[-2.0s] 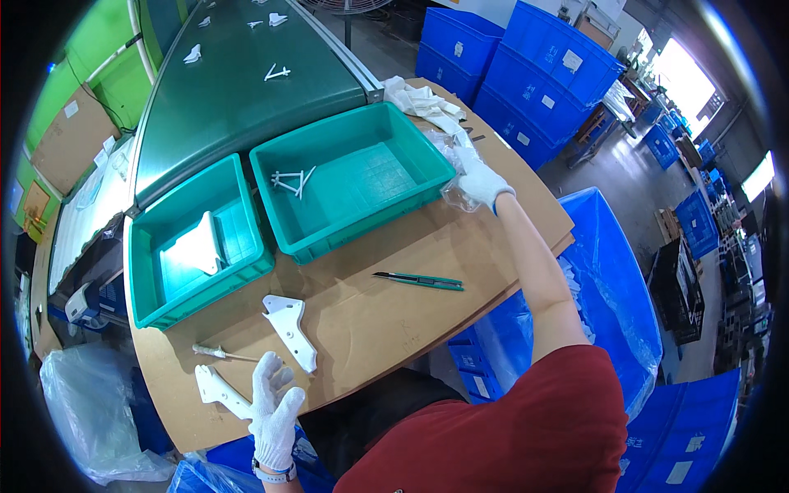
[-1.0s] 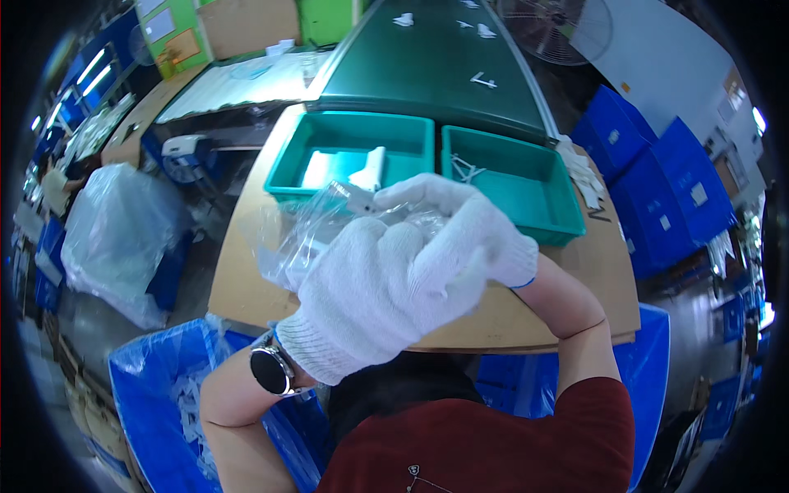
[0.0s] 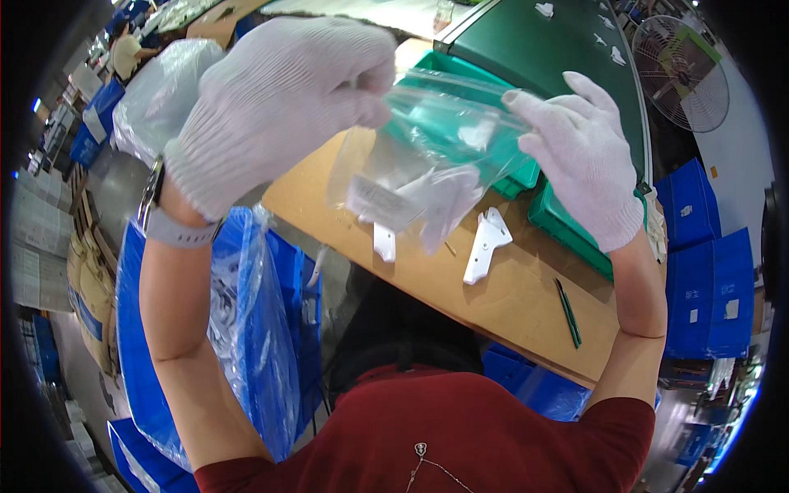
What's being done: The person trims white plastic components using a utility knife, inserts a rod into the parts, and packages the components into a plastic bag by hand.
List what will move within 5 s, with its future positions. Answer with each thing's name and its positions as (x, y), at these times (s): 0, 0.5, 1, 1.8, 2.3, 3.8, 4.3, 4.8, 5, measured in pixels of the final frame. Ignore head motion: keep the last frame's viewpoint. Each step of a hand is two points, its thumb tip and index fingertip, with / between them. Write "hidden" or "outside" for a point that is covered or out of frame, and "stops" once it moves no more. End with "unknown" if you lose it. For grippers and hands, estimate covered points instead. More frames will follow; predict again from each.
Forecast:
clear plastic bag of white parts: (425, 160) (455, 182) (469, 179) (457, 181) stops
large lined blue bin of white parts: (228, 320) (228, 320) (228, 320) (212, 355) (215, 369) hidden hidden hidden (175, 311)
short white rod: hidden hidden hidden (326, 333) hidden (416, 302) (385, 367) hidden hidden
short white rod: hidden hidden hidden (357, 368) (357, 368) (357, 368) (370, 354) (348, 358) (329, 337)
white work glove with blue cuff: (284, 105) (405, 112) (346, 190) (255, 421) (240, 408) hidden hidden hidden (182, 401)
left hand: (356, 112)/(345, 88) (461, 114)/(448, 109) (400, 181)/(414, 145) (257, 395)/(240, 395) (239, 379)/(232, 390) unknown
right hand: (527, 139)/(512, 104) (533, 156)/(527, 108) (512, 139)/(509, 124) (441, 240)/(413, 210) (364, 347)/(343, 339) (407, 315)/(412, 311) (374, 368)/(380, 372) (352, 370)/(354, 373) (327, 342)/(332, 343)

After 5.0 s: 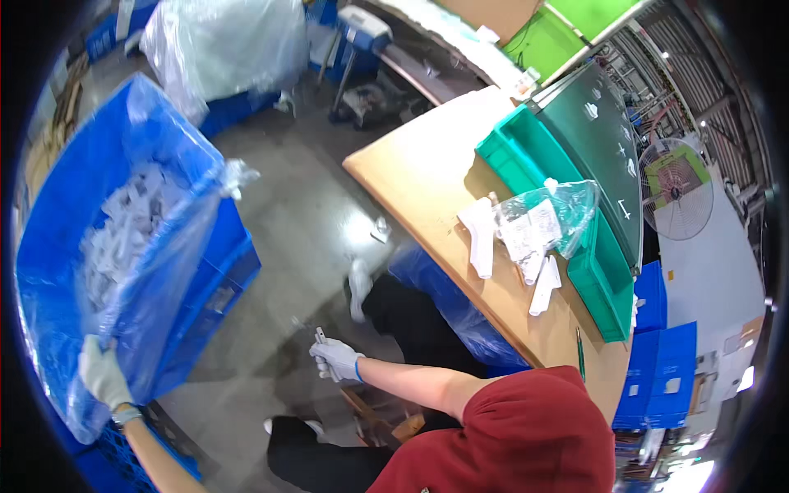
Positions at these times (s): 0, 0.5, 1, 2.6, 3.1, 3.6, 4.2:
clear plastic bag of white parts: (546, 222) (546, 222) (546, 222) (546, 222) (546, 222) (546, 222) (535, 244)
large lined blue bin of white parts: (123, 246) (125, 229) stops
short white rod: (324, 348) (219, 325) (636, 290) (626, 221) (596, 220) (601, 207) hidden
white work glove with blue cuff: (104, 373) (204, 405) (546, 303) (614, 305) stops
left hand: (104, 347)/(95, 349) (182, 346)/(192, 324) unknown
right hand: (307, 352)/(313, 355) (209, 348)/(215, 348) (578, 277)/(575, 278) (602, 223)/(591, 225) (563, 221)/(556, 222) (577, 220)/(568, 218) (563, 254)/(557, 250)

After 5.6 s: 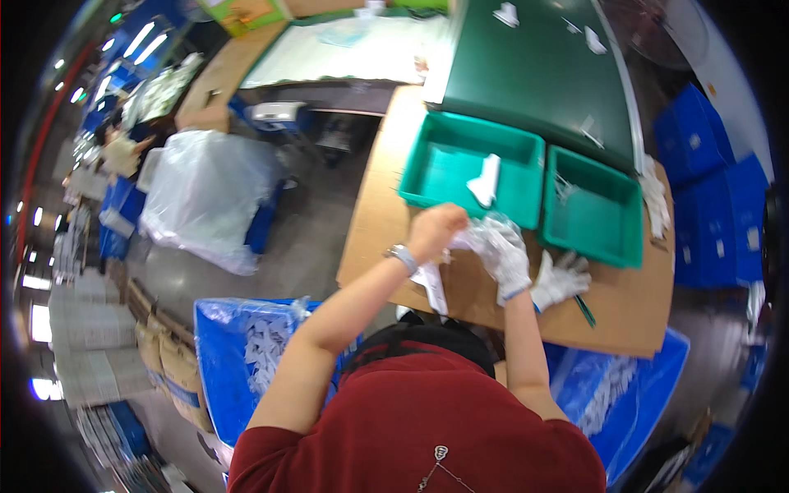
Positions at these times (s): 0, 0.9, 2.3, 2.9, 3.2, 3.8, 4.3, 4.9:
clear plastic bag of white parts: (478, 237) (442, 232) (449, 218) (453, 214) (458, 215) (448, 217) (457, 219) (507, 206)
left hand: (462, 223)/(460, 223) (429, 219)/(428, 216) (408, 201)/(399, 202) (401, 188)/(399, 193) (399, 191)/(400, 196) (406, 182)/(407, 188) (445, 172)/(443, 179) (222, 319)/(207, 292)
right hand: (485, 235)/(482, 222) (466, 227)/(472, 217) (516, 208)/(521, 205) (523, 204)/(528, 200) (527, 198)/(533, 194) (501, 225)/(503, 217) (484, 222)/(492, 199) (546, 216)/(546, 198)

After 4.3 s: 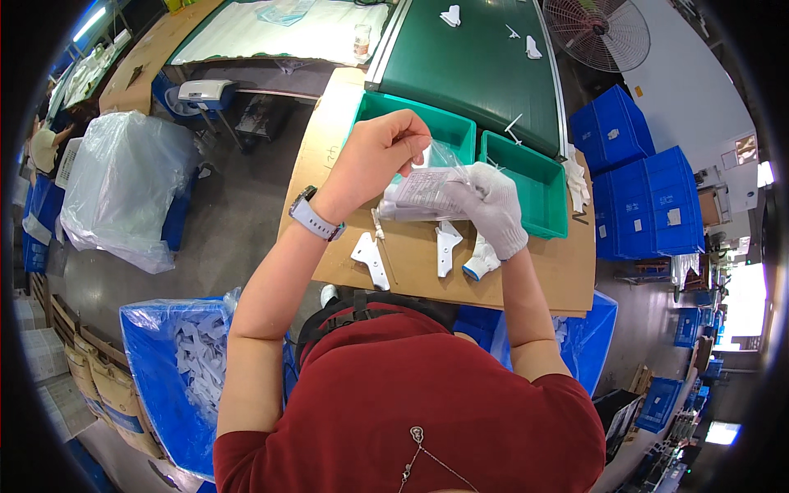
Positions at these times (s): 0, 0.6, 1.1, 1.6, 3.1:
clear plastic bag of white parts: (428, 187) (470, 178) (482, 188) (465, 179) (568, 250)
left hand: (423, 142)/(419, 148) (228, 285)/(214, 244) (222, 306)/(190, 268) (173, 317)/(141, 293) unknown
right hand: (447, 192)/(453, 172) (506, 187)/(506, 172) (508, 208)/(510, 195) (501, 194)/(496, 184) (583, 252)/(579, 248)

